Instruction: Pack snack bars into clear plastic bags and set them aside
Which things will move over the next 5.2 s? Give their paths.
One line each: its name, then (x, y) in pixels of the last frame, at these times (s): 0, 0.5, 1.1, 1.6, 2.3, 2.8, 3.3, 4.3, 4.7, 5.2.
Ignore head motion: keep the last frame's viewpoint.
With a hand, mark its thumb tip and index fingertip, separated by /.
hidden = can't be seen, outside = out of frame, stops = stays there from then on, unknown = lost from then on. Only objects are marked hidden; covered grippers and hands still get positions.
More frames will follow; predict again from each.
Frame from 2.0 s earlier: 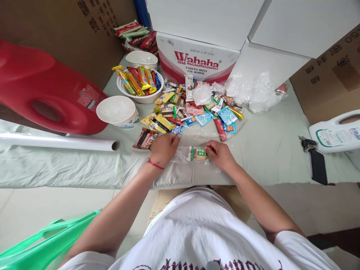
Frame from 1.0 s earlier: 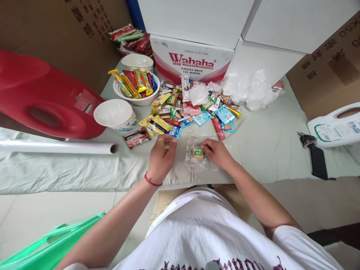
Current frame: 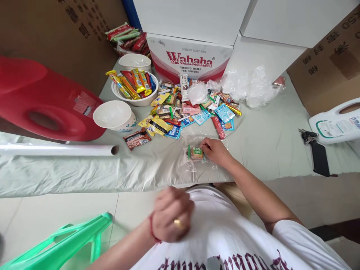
green and white snack packet: (196, 153) (195, 152) (196, 153) (196, 154) (185, 156) (189, 155) (192, 155) (192, 153) stops
clear plastic wrap sheet: (194, 156) (197, 151) (208, 152) (208, 152) (191, 152) (183, 155) (186, 156) (200, 154) (202, 154) (203, 156)
left hand: (197, 205)/(200, 205) (190, 161)/(194, 150) (194, 158)/(199, 151) (194, 158)/(198, 152) (179, 154)/(180, 148) (164, 146)/(166, 145) (176, 155)/(170, 151) (193, 158)/(189, 147) (194, 157)/(191, 145) (192, 158)/(194, 149)
right hand: (202, 146)/(201, 150) (201, 146)/(200, 150) (216, 133)/(215, 135) (193, 136)/(195, 136) (192, 157)/(189, 159) (196, 162)/(188, 166) (196, 168)/(191, 171) (214, 149)/(210, 148) (216, 157)/(209, 155) (220, 154)/(220, 143)

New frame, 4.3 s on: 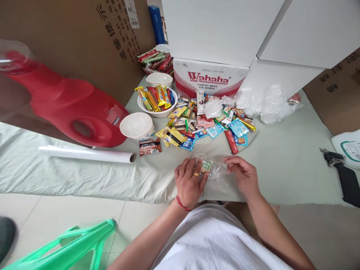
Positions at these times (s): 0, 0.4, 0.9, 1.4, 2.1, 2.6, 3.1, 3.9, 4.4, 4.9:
green and white snack packet: (205, 167) (206, 164) (207, 164) (207, 165) (198, 161) (201, 164) (198, 153) (296, 140) (294, 97) (297, 98)
clear plastic wrap sheet: (213, 168) (215, 168) (217, 170) (215, 172) (199, 158) (202, 163) (200, 152) (296, 140) (294, 96) (297, 98)
left hand: (205, 171)/(203, 160) (206, 171)/(205, 158) (205, 171)/(207, 162) (206, 172)/(208, 163) (193, 177)/(198, 166) (201, 184)/(208, 166) (199, 158)/(196, 147) (267, 166)/(268, 166) unknown
right hand: (228, 165)/(223, 163) (229, 172)/(222, 170) (233, 170)/(233, 157) (222, 177)/(224, 174) (196, 167)/(193, 161) (198, 196)/(192, 185) (233, 174)/(228, 176) (293, 142)/(290, 144) (301, 94)/(295, 100) (302, 114)/(293, 119)

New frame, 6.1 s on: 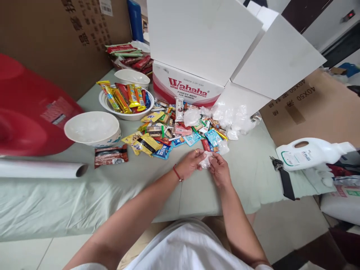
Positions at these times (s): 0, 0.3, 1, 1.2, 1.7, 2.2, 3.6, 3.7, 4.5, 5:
clear plastic wrap sheet: (206, 160) (209, 159) (213, 158) (221, 158) (209, 161) (206, 160) (206, 151) (204, 149) (216, 153) (212, 151)
small crumpled clear plastic piece: (223, 148) (224, 147) (224, 147) (224, 147) (224, 148) (253, 124) hidden hidden hidden hidden
crumpled translucent plastic wad: (192, 117) (192, 117) (192, 117) (192, 117) (192, 117) (192, 117) (234, 113) hidden hidden hidden
left hand: (207, 153)/(206, 154) (207, 153)/(201, 157) (209, 158)/(202, 161) (207, 154)/(201, 159) (209, 160)/(202, 162) (205, 160)/(201, 159) (205, 153)/(198, 154) (204, 152)/(196, 152) (199, 150)/(196, 144) (205, 159)/(206, 160)
right hand: (210, 157)/(210, 156) (220, 159)/(221, 156) (220, 159)/(220, 162) (228, 156)/(227, 161) (222, 154)/(227, 148) (246, 131)/(249, 122) (233, 115)/(238, 112) (229, 132)/(224, 134) (228, 149)/(231, 155) (224, 149)/(221, 149)

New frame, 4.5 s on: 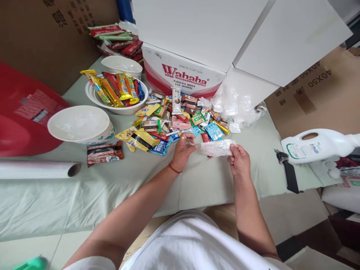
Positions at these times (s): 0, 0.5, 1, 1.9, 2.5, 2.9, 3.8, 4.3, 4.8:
clear plastic wrap sheet: (217, 148) (213, 145) (206, 146) (202, 147) (210, 150) (209, 155) (206, 161) (200, 178) (200, 173)
left hand: (198, 145)/(194, 139) (205, 154)/(206, 155) (199, 144)/(194, 147) (196, 139)/(189, 144) (210, 154)/(204, 144) (198, 146)/(197, 149) (192, 151)/(192, 152) (188, 162)/(179, 161) (174, 173)/(174, 167)
right hand: (230, 144)/(232, 149) (225, 143)/(222, 143) (213, 148)/(213, 153) (217, 157)/(219, 152) (212, 156)/(215, 156) (223, 159)/(222, 156) (211, 172)/(212, 171) (228, 167)/(228, 166) (232, 172)/(235, 163)

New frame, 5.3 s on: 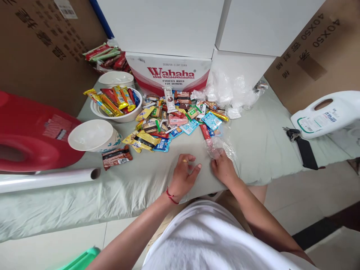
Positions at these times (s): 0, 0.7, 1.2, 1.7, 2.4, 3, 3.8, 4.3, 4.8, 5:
clear plastic wrap sheet: (220, 149) (211, 158) (213, 158) (207, 154) (198, 163) (199, 155) (197, 158) (199, 155) (204, 157) (207, 157)
left hand: (199, 164)/(196, 159) (189, 142)/(187, 148) (188, 144)/(183, 149) (182, 141)/(179, 149) (177, 138)/(176, 147) (182, 144)/(179, 148) (182, 143)/(180, 150) (177, 141)/(176, 151) (184, 145)/(186, 153) (188, 152)/(186, 155)
right hand: (215, 160)/(210, 148) (222, 188)/(208, 180) (189, 168)/(189, 160) (190, 163)/(189, 159) (199, 161)/(197, 161) (209, 165)/(204, 165) (195, 150)/(195, 152) (199, 161)/(195, 160) (203, 164)/(197, 164) (204, 164)/(198, 164)

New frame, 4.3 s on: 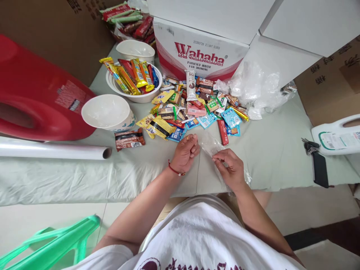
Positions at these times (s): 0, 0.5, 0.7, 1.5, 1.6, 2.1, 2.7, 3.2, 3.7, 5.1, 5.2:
clear plastic wrap sheet: (218, 154) (223, 157) (224, 157) (224, 158) (224, 158) (226, 162) (221, 162) (219, 168) (223, 167) (215, 179) (212, 177)
left hand: (200, 136)/(194, 145) (206, 142)/(204, 149) (209, 149)/(203, 151) (212, 152)/(204, 155) (212, 150)/(204, 155) (214, 149)/(206, 157) (214, 151)/(206, 153) (221, 163)/(212, 155) (223, 170)/(209, 160) (186, 170)/(183, 173) (182, 170)/(178, 174)
right hand: (216, 159)/(212, 158) (219, 163)/(213, 162) (220, 164)/(213, 163) (223, 166)/(222, 166) (224, 165)/(223, 167) (208, 168)/(211, 158) (221, 152)/(218, 153) (216, 153)/(218, 152) (226, 145)/(228, 146) (231, 162)/(231, 166) (230, 162)/(230, 166)

